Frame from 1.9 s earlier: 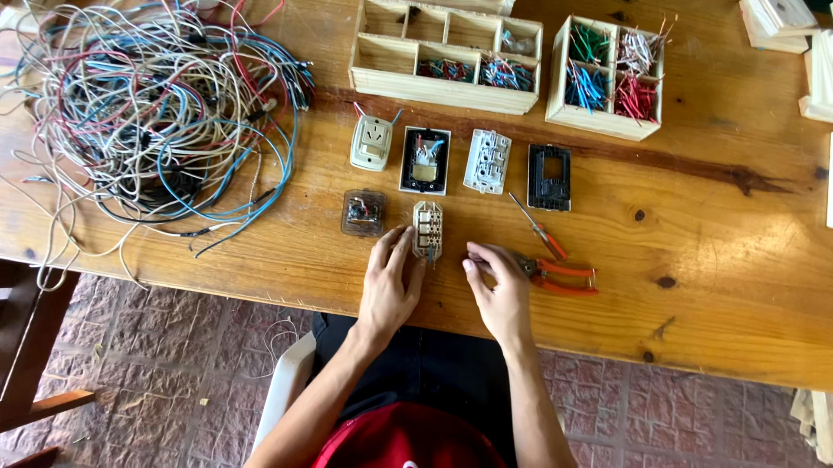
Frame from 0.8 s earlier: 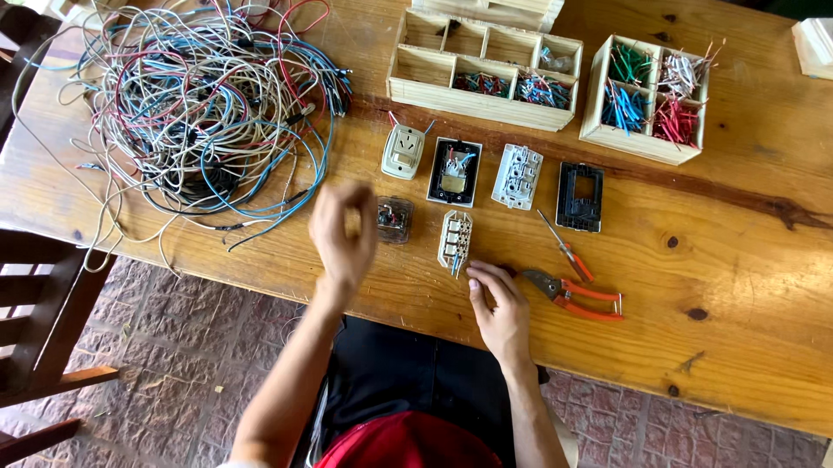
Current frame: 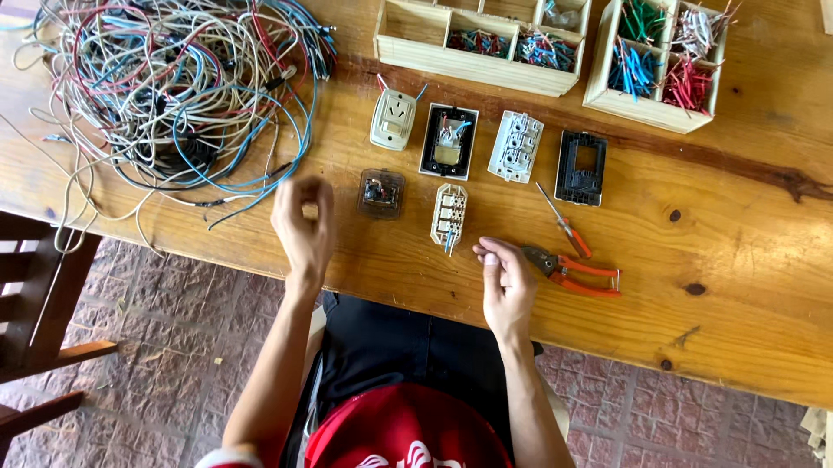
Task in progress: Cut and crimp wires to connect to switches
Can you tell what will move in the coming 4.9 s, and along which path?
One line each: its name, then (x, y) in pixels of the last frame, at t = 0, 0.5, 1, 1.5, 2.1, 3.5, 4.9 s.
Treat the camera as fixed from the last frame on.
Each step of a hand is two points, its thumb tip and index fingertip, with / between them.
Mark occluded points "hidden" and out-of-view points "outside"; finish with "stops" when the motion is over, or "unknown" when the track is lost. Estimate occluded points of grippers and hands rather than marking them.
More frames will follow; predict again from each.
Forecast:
white rectangular switch plate: (515, 146) (515, 146) (515, 146) (515, 146) (515, 146) (515, 146) (533, 200)
left hand: (321, 183)/(323, 183) (399, 262)/(418, 252) (450, 254)/(448, 249) (447, 244)/(442, 250) (446, 240)/(441, 245) (454, 247)/(440, 255) (513, 223)/(507, 167)
right hand: (492, 254)/(482, 241) (551, 240)/(550, 225) (500, 238)/(505, 236) (557, 26)/(564, 18) (493, 20)/(498, 14) (499, 210)/(510, 199) (556, 238)/(545, 196)

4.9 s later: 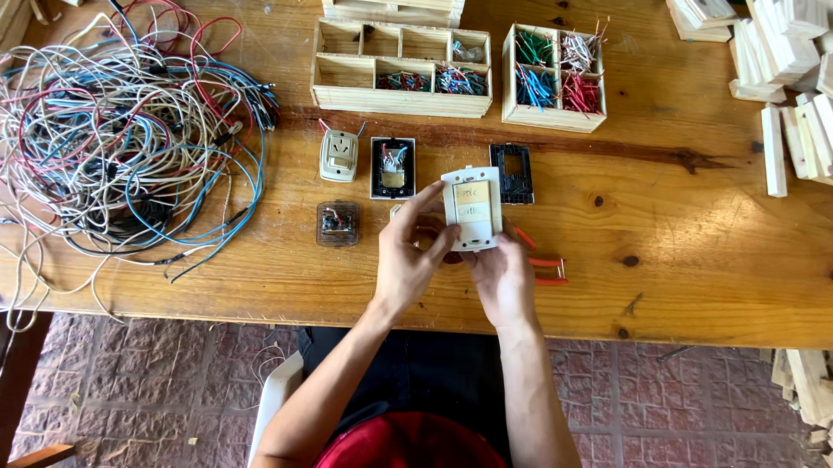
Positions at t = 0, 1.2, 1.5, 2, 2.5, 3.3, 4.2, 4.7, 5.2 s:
white rectangular switch plate: (472, 209) (462, 222) (457, 219) (476, 233) (472, 235) (437, 223) (445, 232) (445, 233) (449, 244)
left hand: (456, 229)/(440, 182) (443, 232)/(441, 207) (440, 226)/(437, 201) (457, 242)/(454, 216) (452, 243)/(448, 216) (401, 206)/(458, 205) (406, 206)/(467, 211) (408, 207)/(470, 212) (420, 221)/(471, 224)
right hand: (497, 238)/(482, 204) (480, 231)/(482, 188) (455, 240)/(473, 193) (453, 242)/(482, 204) (484, 232)/(484, 202) (449, 260)/(463, 242) (451, 266)/(470, 244) (453, 267)/(472, 243) (438, 295)/(493, 220)

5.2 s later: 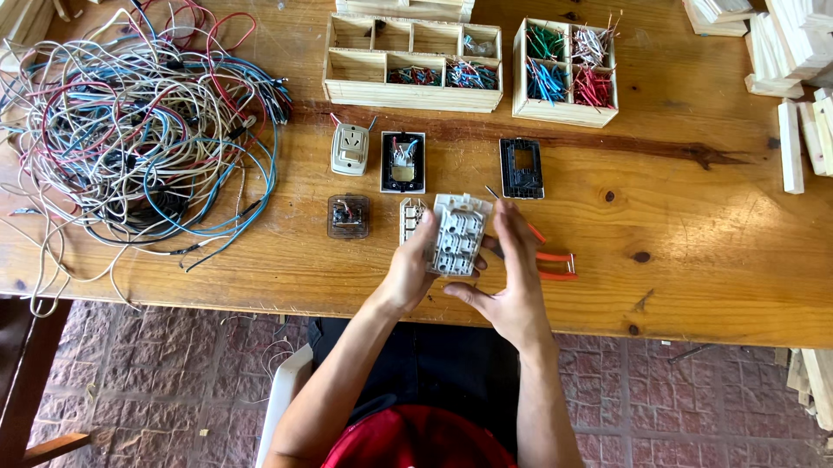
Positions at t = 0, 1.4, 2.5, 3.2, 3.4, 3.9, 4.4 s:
beige oval switch module with blue wires: (411, 220) (411, 220) (457, 157) stops
white rectangular switch plate: (457, 235) (447, 247) (447, 247) (443, 242) (419, 235) stops
left hand: (428, 212)/(479, 216) (467, 331)/(463, 323) (433, 301)/(429, 300) (444, 278)/(439, 226) (423, 265)/(414, 216) stops
right hand: (446, 285)/(501, 210) (416, 233)/(431, 202) (459, 145)/(481, 134) (458, 265)/(460, 233) (434, 255)/(436, 224) (439, 253)/(439, 235) (439, 252)/(437, 239)

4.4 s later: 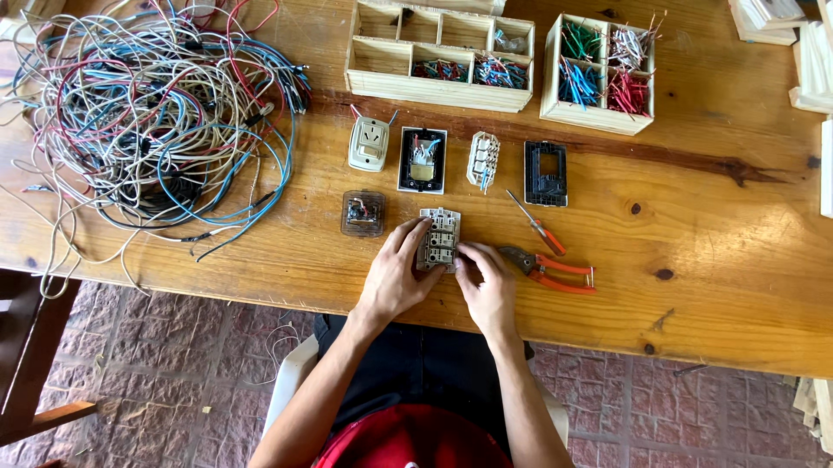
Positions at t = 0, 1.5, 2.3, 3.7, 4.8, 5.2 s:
orange-handled cutting shears: (543, 268) (477, 240) (498, 256) (479, 275) (382, 303) (312, 291)
long blue wire: (263, 203) (272, 192) (274, 187) (237, 223) (246, 194) (285, 224)
left hand: (442, 269)/(431, 219) (272, 202)/(263, 186) (256, 186)/(253, 170) (144, 185)/(145, 173) (141, 165)/(165, 144) (273, 186)/(291, 155)
right hand: (457, 258)/(456, 244) (558, 240)/(514, 215) (550, 278)/(536, 238) (524, 298)/(509, 258) (444, 312)/(426, 282) (365, 295)/(377, 238)

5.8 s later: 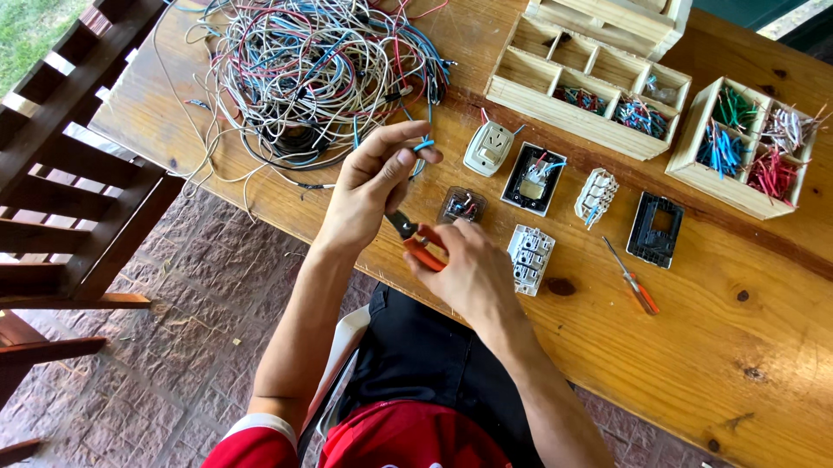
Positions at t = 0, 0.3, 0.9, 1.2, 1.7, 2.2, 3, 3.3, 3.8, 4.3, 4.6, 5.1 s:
orange-handled cutting shears: (418, 239) (422, 234) (542, 299) (562, 316) (579, 318) (572, 321) (589, 331) (580, 328) (565, 335) (570, 335) (572, 331) (567, 315)
long blue wire: (411, 179) (381, 193) stops
short blue wire piece: (422, 146) (391, 130) (516, 255) (550, 265) (575, 282) (586, 286) (551, 302) (550, 296) (535, 285) (546, 291) (549, 292) (538, 278)
left hand: (408, 152)/(424, 122) (375, 132)/(388, 98) (514, 260)/(520, 257) (540, 267)/(549, 265) (574, 285)/(579, 284) (583, 283)/(591, 282) (552, 299)/(553, 322) (549, 301)/(554, 303) (545, 295)/(544, 300) (562, 300)/(558, 306) (550, 299)/(549, 303) (560, 288)/(547, 285)
right hand: (404, 257)/(431, 239) (409, 256)/(442, 230) (528, 318)/(525, 288) (545, 338)/(562, 297) (562, 333)/(581, 304) (556, 334)/(581, 309) (577, 347)/(603, 310) (566, 346)/(594, 310) (552, 352)/(574, 322) (558, 354)/(572, 325) (561, 353)/(566, 322) (555, 340)/(551, 311)

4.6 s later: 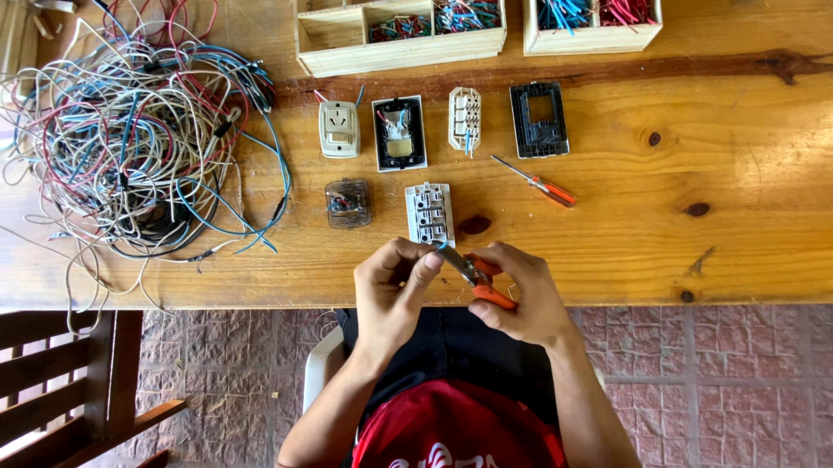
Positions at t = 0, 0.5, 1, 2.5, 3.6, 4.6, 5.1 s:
orange-handled cutting shears: (475, 276) (463, 263) (478, 248) (495, 245) (478, 242) stops
short blue wire piece: (433, 251) (416, 244) (393, 227) (441, 196) (440, 213) (425, 212) (436, 219)
left hand: (437, 258)/(439, 261) (441, 243)/(429, 246) (430, 217)/(422, 215) (427, 206)/(437, 197) (433, 211)/(445, 231) (422, 217)/(423, 220) (424, 217)/(437, 247)
right hand: (469, 304)/(469, 267) (458, 295)/(452, 264) (472, 282)/(460, 247) (487, 278)/(487, 246) (468, 269)/(482, 237) (466, 272)/(475, 239) (464, 280)/(468, 239)

